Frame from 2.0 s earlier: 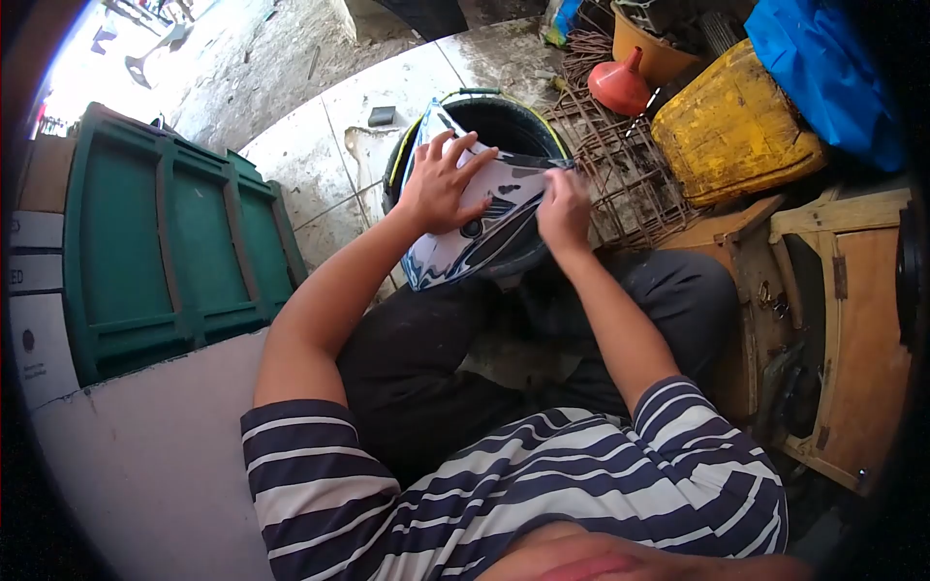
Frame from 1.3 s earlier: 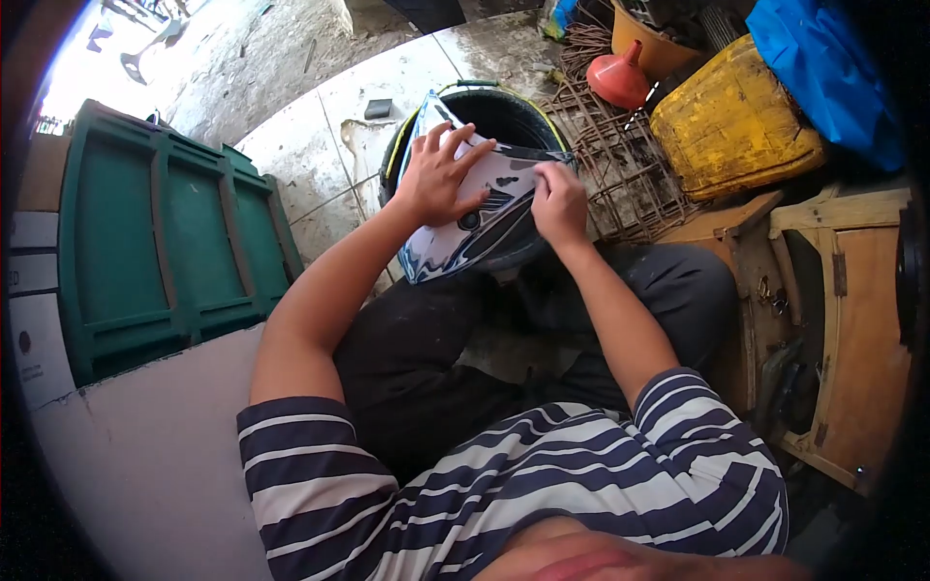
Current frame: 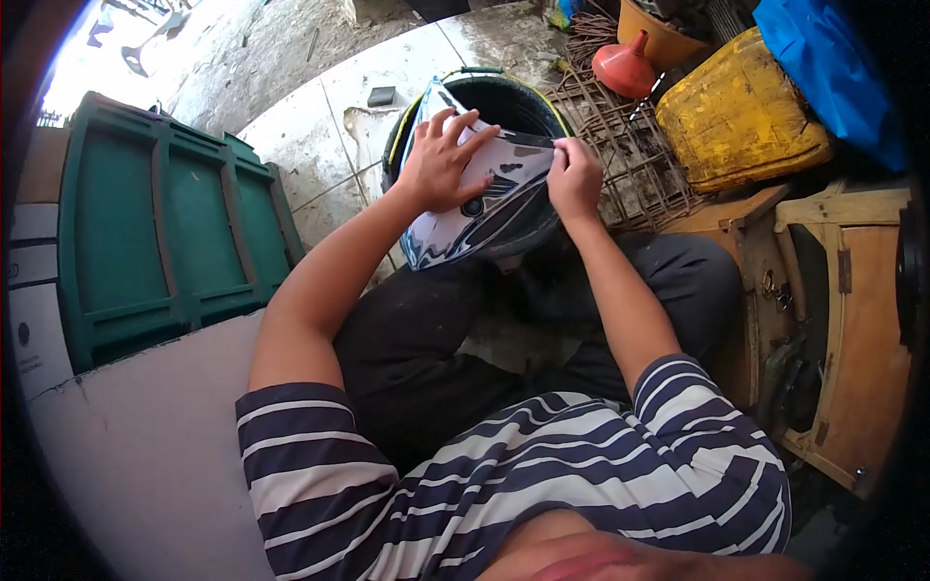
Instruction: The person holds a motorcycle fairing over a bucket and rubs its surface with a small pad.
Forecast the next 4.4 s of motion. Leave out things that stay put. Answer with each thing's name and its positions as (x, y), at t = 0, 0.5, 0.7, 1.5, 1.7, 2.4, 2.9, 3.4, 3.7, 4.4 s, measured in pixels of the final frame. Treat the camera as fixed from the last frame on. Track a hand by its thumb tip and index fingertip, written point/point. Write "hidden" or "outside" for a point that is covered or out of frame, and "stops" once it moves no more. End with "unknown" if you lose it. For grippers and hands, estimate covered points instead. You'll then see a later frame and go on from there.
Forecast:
small sanding pad: hidden (499, 177) (566, 152) hidden hidden (585, 141) (567, 133) (527, 133) (543, 138) (578, 150)
right hand: (556, 151)/(552, 146) (512, 181)/(506, 173) (565, 150)/(561, 143) (568, 144)/(573, 122) (572, 143)/(579, 119) (584, 143)/(594, 122) (568, 131)/(570, 118) (532, 131)/(528, 122) (554, 134)/(551, 123) (578, 148)/(573, 137)

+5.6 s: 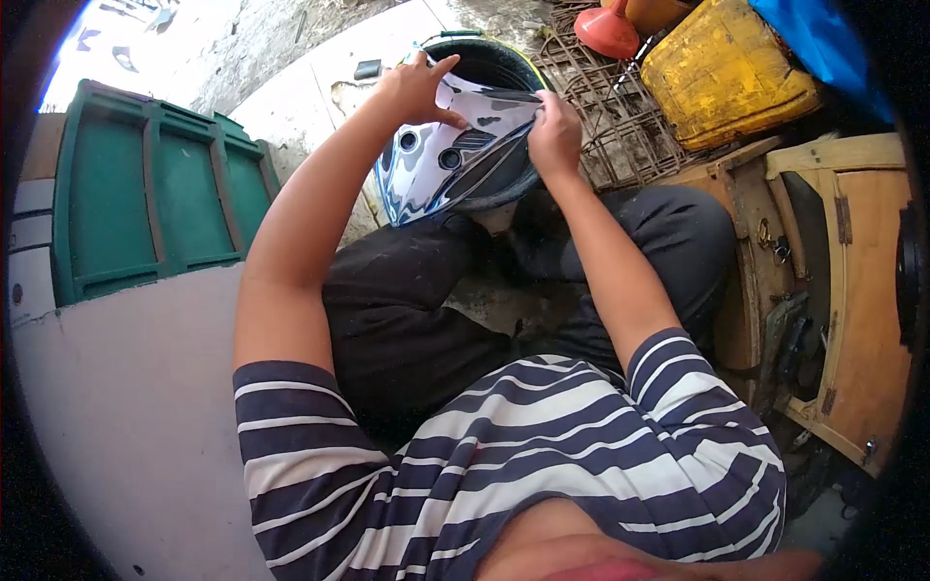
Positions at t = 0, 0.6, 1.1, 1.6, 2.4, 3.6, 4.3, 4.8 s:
small sanding pad: (539, 105) (550, 117) (500, 137) (517, 121) (512, 131) (558, 107) (564, 113) (549, 111)
left hand: (463, 130)/(454, 54) (464, 129)/(456, 62) (463, 129)/(456, 62) (464, 130)/(456, 63) (465, 127)/(461, 60) (457, 150)/(455, 57) (457, 150)/(457, 59) (450, 143)/(458, 66)
right hand: (542, 108)/(539, 93) (545, 119)/(545, 103) (506, 144)/(498, 136) (520, 131)/(518, 122) (523, 133)/(515, 127) (564, 80)/(573, 73) (555, 115)/(556, 112) (521, 179)/(518, 164)

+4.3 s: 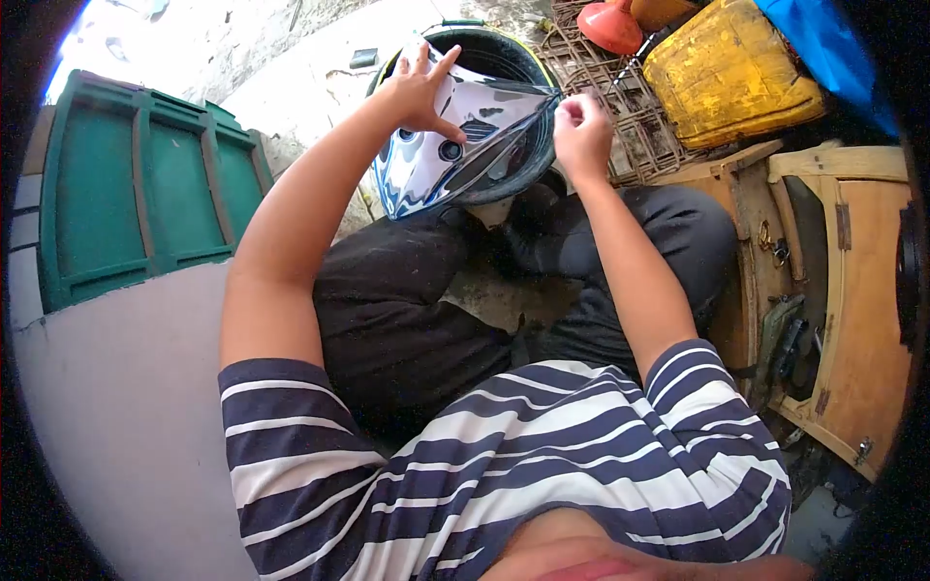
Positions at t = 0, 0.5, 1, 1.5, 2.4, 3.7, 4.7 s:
small sanding pad: (568, 107) (553, 105) (538, 102) (523, 100) (505, 112) (530, 103) (505, 122)
right hand: (559, 109)/(560, 106) (522, 173)/(518, 157) (518, 176)/(516, 172) (530, 122)/(529, 119) (523, 127)/(519, 126) (527, 117)/(530, 111) (518, 135)/(515, 135)

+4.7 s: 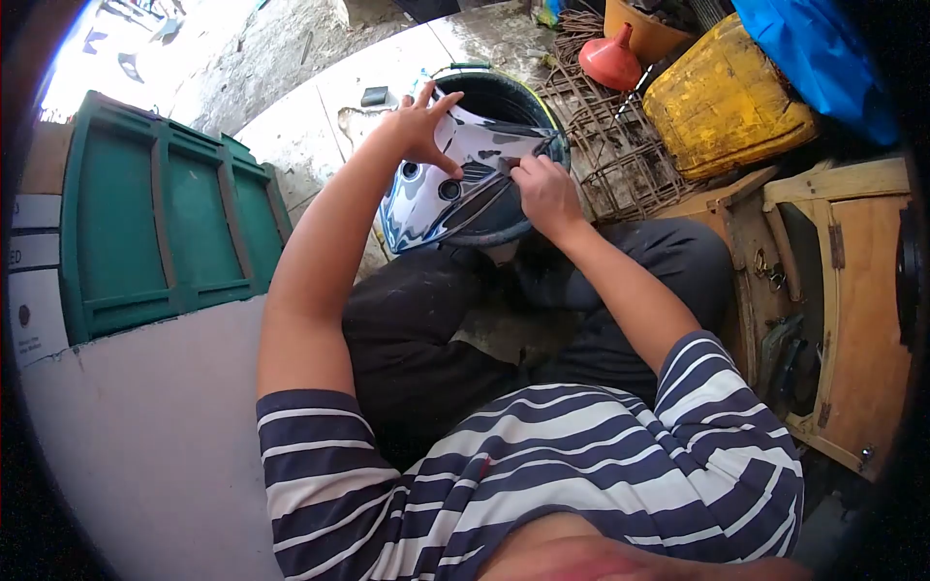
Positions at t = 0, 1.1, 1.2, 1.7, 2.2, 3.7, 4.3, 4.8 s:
small sanding pad: (507, 166) (522, 151) (504, 162) (517, 149) (501, 163) (490, 172) (492, 182) (512, 158)
right hand: (520, 178)/(516, 178) (537, 160)/(531, 156) (526, 173)/(519, 169) (532, 166)/(526, 162) (524, 169)/(517, 164) (513, 182)/(505, 176) (521, 186)/(513, 179) (526, 170)/(521, 166)

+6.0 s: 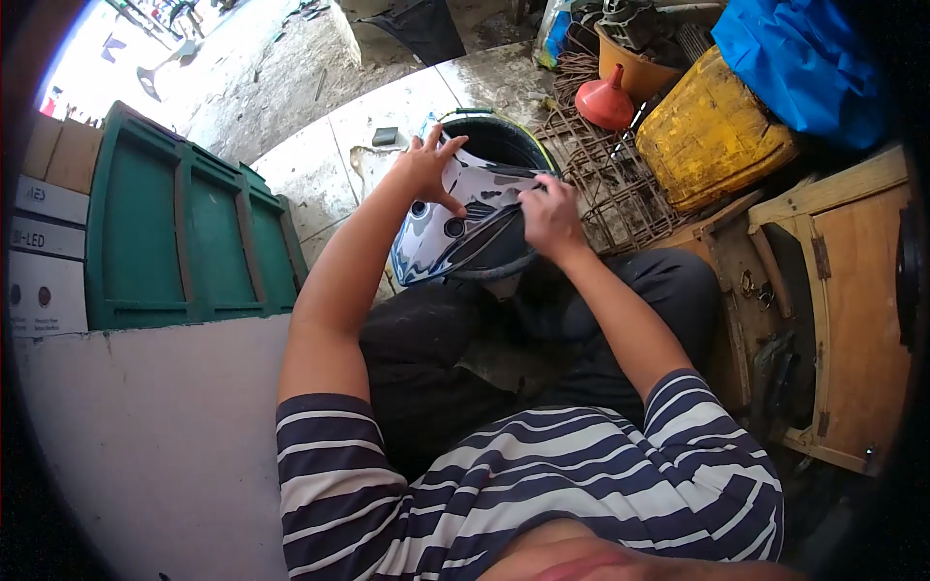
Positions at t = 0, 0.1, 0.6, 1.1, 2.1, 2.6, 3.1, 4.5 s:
small sanding pad: (514, 198) (495, 214) (525, 193) (508, 206) (523, 196) (509, 217) (519, 201) (531, 195)
right hand: (522, 210)/(517, 204) (520, 216)/(512, 209) (530, 203)/(524, 194) (521, 213)/(516, 203) (538, 195)/(537, 186) (520, 215)/(518, 208) (529, 207)/(523, 200) (541, 194)/(533, 195)

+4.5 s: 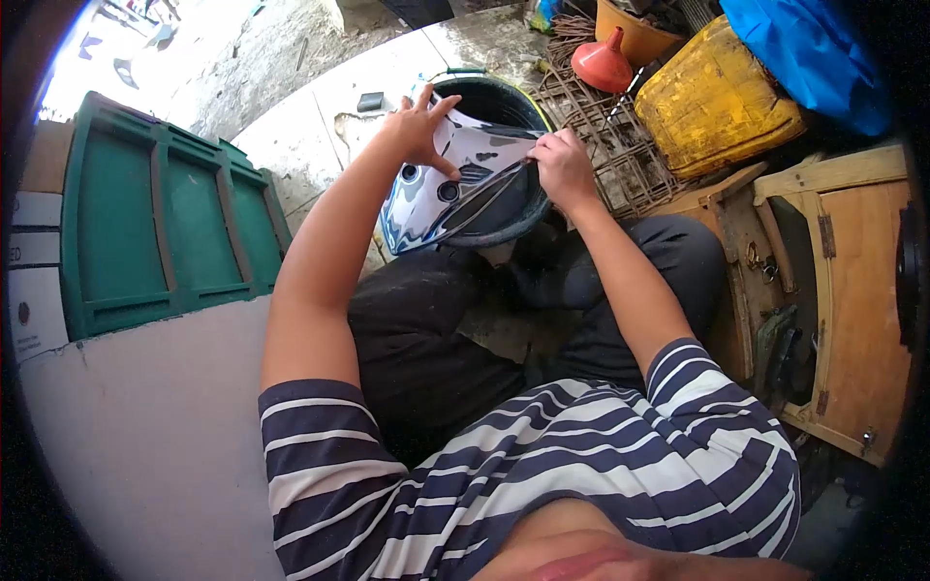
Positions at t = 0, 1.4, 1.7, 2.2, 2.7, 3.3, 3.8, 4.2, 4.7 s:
small sanding pad: (529, 157) (520, 157) (521, 158) (527, 149) (507, 169) (506, 171) (521, 158) (509, 169) (521, 159)
right hand: (540, 155)/(531, 157) (530, 158)/(526, 152) (525, 162)/(527, 156) (537, 157)/(536, 149) (518, 166)/(516, 158) (516, 168)/(513, 162) (534, 156)/(530, 152) (519, 165)/(516, 161) (531, 158)/(528, 152)

